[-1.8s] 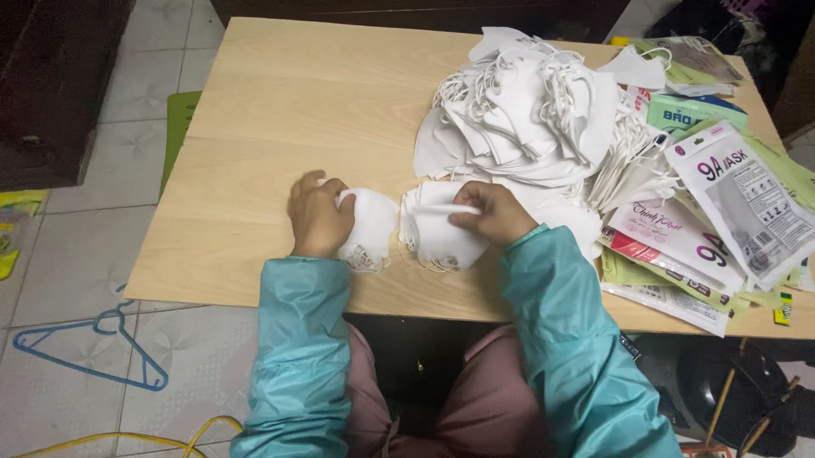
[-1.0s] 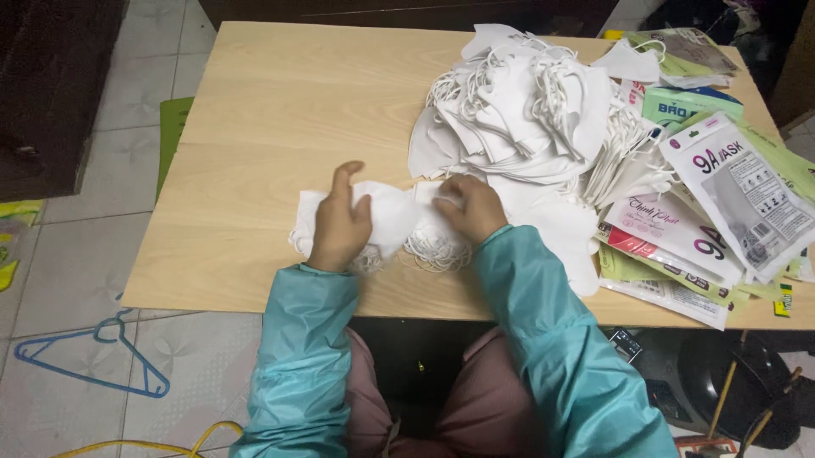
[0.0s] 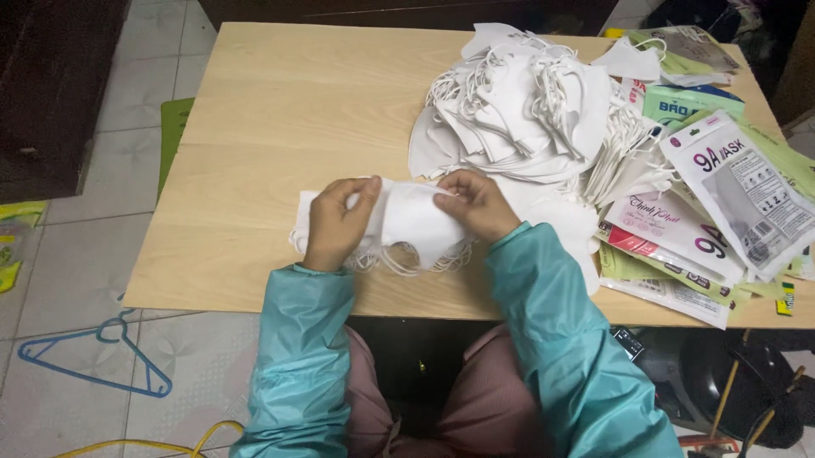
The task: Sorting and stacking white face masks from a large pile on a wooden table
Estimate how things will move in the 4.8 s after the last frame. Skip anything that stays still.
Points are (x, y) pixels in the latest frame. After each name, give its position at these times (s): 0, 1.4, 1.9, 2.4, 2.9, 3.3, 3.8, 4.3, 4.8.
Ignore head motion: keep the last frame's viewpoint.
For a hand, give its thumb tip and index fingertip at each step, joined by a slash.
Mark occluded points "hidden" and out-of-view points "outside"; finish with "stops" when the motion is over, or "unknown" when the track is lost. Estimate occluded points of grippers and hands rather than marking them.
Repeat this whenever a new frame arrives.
bunch of white face masks: (365, 223) (372, 208) (371, 207) (369, 206) (367, 223) (381, 218) (383, 214) (376, 210) (374, 208)
white face mask: hidden hidden (429, 213) (432, 211) (410, 221) (390, 212) hidden hidden hidden
left hand: (376, 181)/(376, 183) (343, 186)/(356, 176) (343, 187)/(355, 176) (341, 186)/(352, 175) (377, 183)/(382, 189) (361, 189)/(362, 185) (355, 190)/(363, 161) (345, 187)/(360, 178) (345, 189)/(358, 179)
right hand: (436, 196)/(437, 185) (437, 224)/(453, 179) (444, 219)/(448, 179) (454, 187)/(453, 179) (430, 195)/(430, 187) (437, 214)/(445, 187) (437, 227)/(451, 183) (444, 222)/(449, 182) (445, 209)/(449, 195)

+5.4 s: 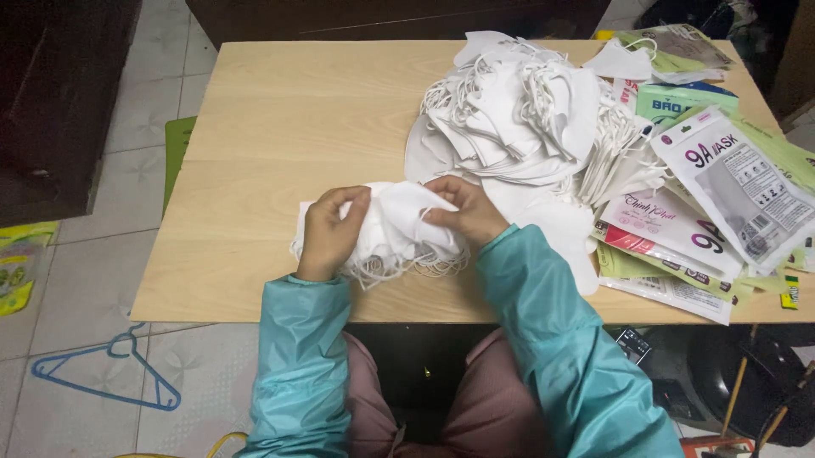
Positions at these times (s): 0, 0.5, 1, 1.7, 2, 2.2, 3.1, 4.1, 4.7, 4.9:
bunch of white face masks: (369, 230) (373, 229) (363, 229) (369, 227) (377, 234) (374, 214) (386, 213) (368, 238) (378, 223) (363, 229)
white face mask: (410, 219) (381, 216) hidden hidden hidden hidden hidden hidden hidden hidden
white face mask: hidden hidden (426, 221) (418, 219) (407, 223) (382, 203) hidden hidden hidden hidden
white face mask: hidden hidden hidden hidden hidden hidden (429, 218) (397, 218) (377, 216) hidden
left hand: (364, 196)/(369, 191) (349, 202)/(352, 197) (336, 211)/(337, 206) (359, 199)/(375, 192) (384, 207)/(386, 190) (345, 198)/(347, 171) (349, 207)/(364, 192) (374, 194)/(372, 200) (352, 192)/(352, 195) (342, 203)/(342, 205)
right hand: (423, 216)/(424, 188) (440, 217)/(446, 188) (439, 230)/(449, 191) (431, 216)/(437, 202) (413, 213)/(420, 202) (440, 204)/(445, 186) (436, 222)/(448, 197) (408, 218)/(413, 200) (438, 220)/(452, 180) (443, 222)/(452, 190)

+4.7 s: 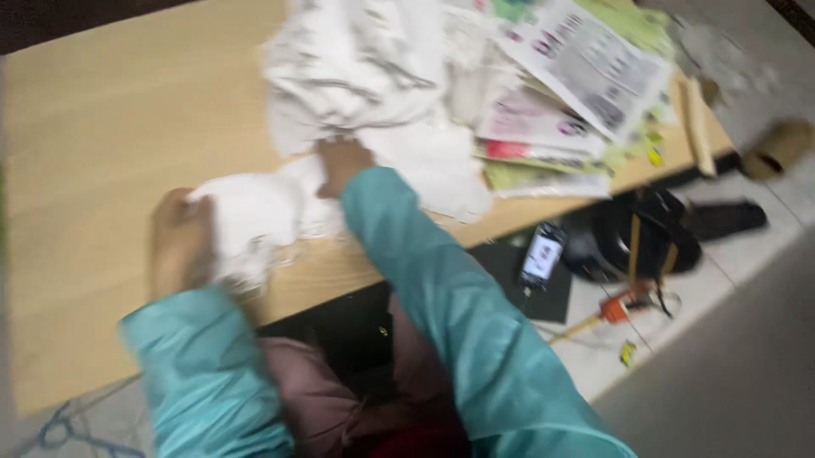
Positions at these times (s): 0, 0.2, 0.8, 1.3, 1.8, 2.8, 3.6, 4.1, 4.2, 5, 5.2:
bunch of white face masks: (248, 219) (232, 232) (230, 239) (208, 218) (237, 231) (221, 203) (199, 206) (233, 219) (221, 212) (209, 213) (205, 215)
white face mask: hidden hidden (296, 184) (261, 149) (231, 199) hidden hidden hidden hidden hidden hidden
white face mask: hidden hidden hidden hidden hidden (302, 197) (290, 169) (246, 198) (220, 203) hidden hidden
white face mask: hidden hidden hidden hidden hidden hidden hidden hidden (314, 206) (287, 167) (260, 174)
left hand: (200, 198)/(204, 200) (191, 214)/(194, 215) (190, 229)/(191, 231) (156, 205)/(159, 197) (172, 184)/(190, 178) (177, 213)/(176, 179) (160, 217)/(162, 190) (198, 201)/(196, 190) (172, 204)/(172, 197) (161, 223)/(169, 198) (158, 221)/(161, 194)
right hand: (317, 193)/(318, 144) (320, 194)/(320, 155) (318, 204)/(320, 157) (287, 157)/(284, 145) (251, 211)/(248, 185) (317, 211)/(319, 155) (304, 173)/(305, 158) (273, 193)/(271, 169) (298, 175)/(305, 151) (313, 162)/(301, 143) (282, 152)/(276, 143)

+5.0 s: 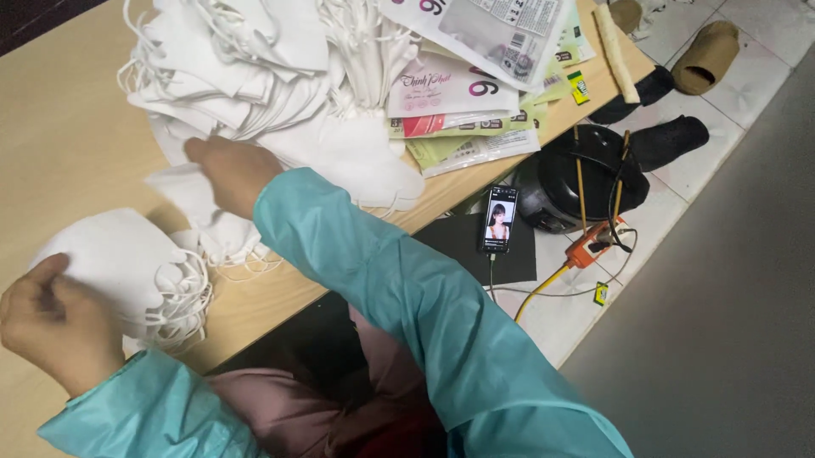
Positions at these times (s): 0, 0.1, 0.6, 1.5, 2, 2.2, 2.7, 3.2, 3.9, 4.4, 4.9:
bunch of white face masks: (117, 265) (112, 268) (158, 275) (142, 271) (141, 281) (143, 285) (139, 302) (160, 274) (122, 289) (102, 286) (110, 276)
white face mask: (189, 197) (151, 214) (161, 262) (142, 261) hidden hidden hidden hidden hidden hidden hidden
white face mask: hidden hidden hidden (220, 223) (205, 191) (188, 205) (161, 257) (154, 253) (108, 272) (69, 269) (63, 252)
left hand: (61, 290)/(63, 260) (55, 289)/(52, 259) (106, 258)/(104, 256) (79, 276)/(77, 268) (68, 294)/(79, 266) (79, 286)/(83, 267) (100, 258)/(110, 252) (105, 258)/(113, 251) (73, 273)/(77, 281) outside/(41, 261) (101, 286)/(100, 272)
right hand: (220, 183)/(202, 167) (175, 183)/(165, 174) (154, 230)/(156, 225) (252, 207)/(234, 190) (218, 186)/(211, 154) (199, 206)/(193, 172) (179, 253)/(166, 220) (164, 244)/(149, 211) (130, 234)/(114, 224) (88, 241)/(79, 230) (93, 221)/(89, 214)

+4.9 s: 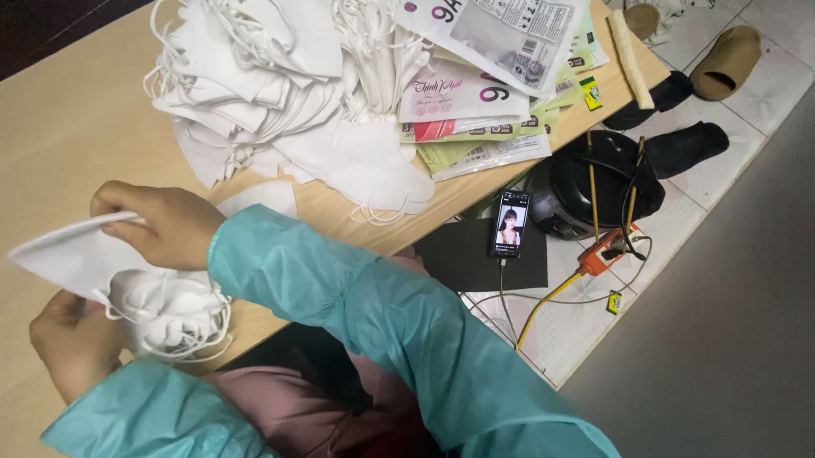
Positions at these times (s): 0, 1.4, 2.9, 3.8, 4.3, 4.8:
bunch of white face masks: (121, 280) (130, 267) (126, 301) (116, 304) (133, 292) outside
white face mask: (261, 201) (239, 229) (139, 271) (120, 265) (105, 296) hidden
left hand: (113, 290)/(112, 276) (70, 287)/(55, 263) (65, 274)/(93, 263) (58, 291)/(59, 269) (90, 294)/(91, 294) outside
right hand: (105, 228)/(101, 221) (257, 223)/(247, 184) (172, 254)/(152, 219) (150, 250)/(135, 198) (168, 208)/(171, 188) (139, 362)/(82, 312)

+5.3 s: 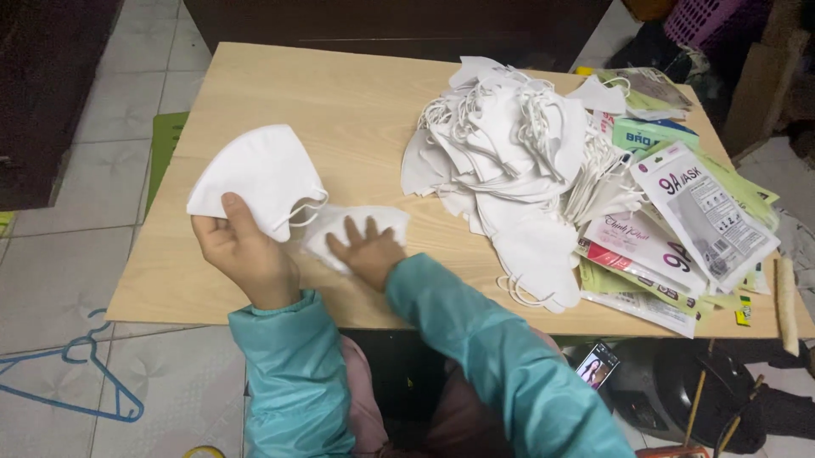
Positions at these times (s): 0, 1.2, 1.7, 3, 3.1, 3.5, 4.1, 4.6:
bunch of white face masks: (257, 178) (354, 205) (369, 207) (374, 216) (388, 223) (378, 211) (357, 201) (380, 219)
small stack of white face masks: (357, 237) (459, 245) stops
white face mask: hidden hidden (434, 226) (412, 219) (406, 222) (382, 206) hidden hidden
white face mask: hidden hidden hidden hidden hidden (429, 229) (424, 221) (386, 214)
left hand: (230, 195)/(212, 181) (316, 197)/(286, 158) (334, 200)/(337, 171) (368, 195)/(364, 179) (381, 205)/(373, 182) (345, 201)/(344, 170) (342, 187)/(344, 179) (355, 200)/(361, 193)
right hand: (358, 264)/(329, 237) (438, 233)/(455, 201) (460, 218)/(463, 205) (427, 198)/(428, 189) (418, 201)/(419, 192) (440, 234)/(446, 209) (440, 195)/(441, 186) (426, 202)/(430, 197)

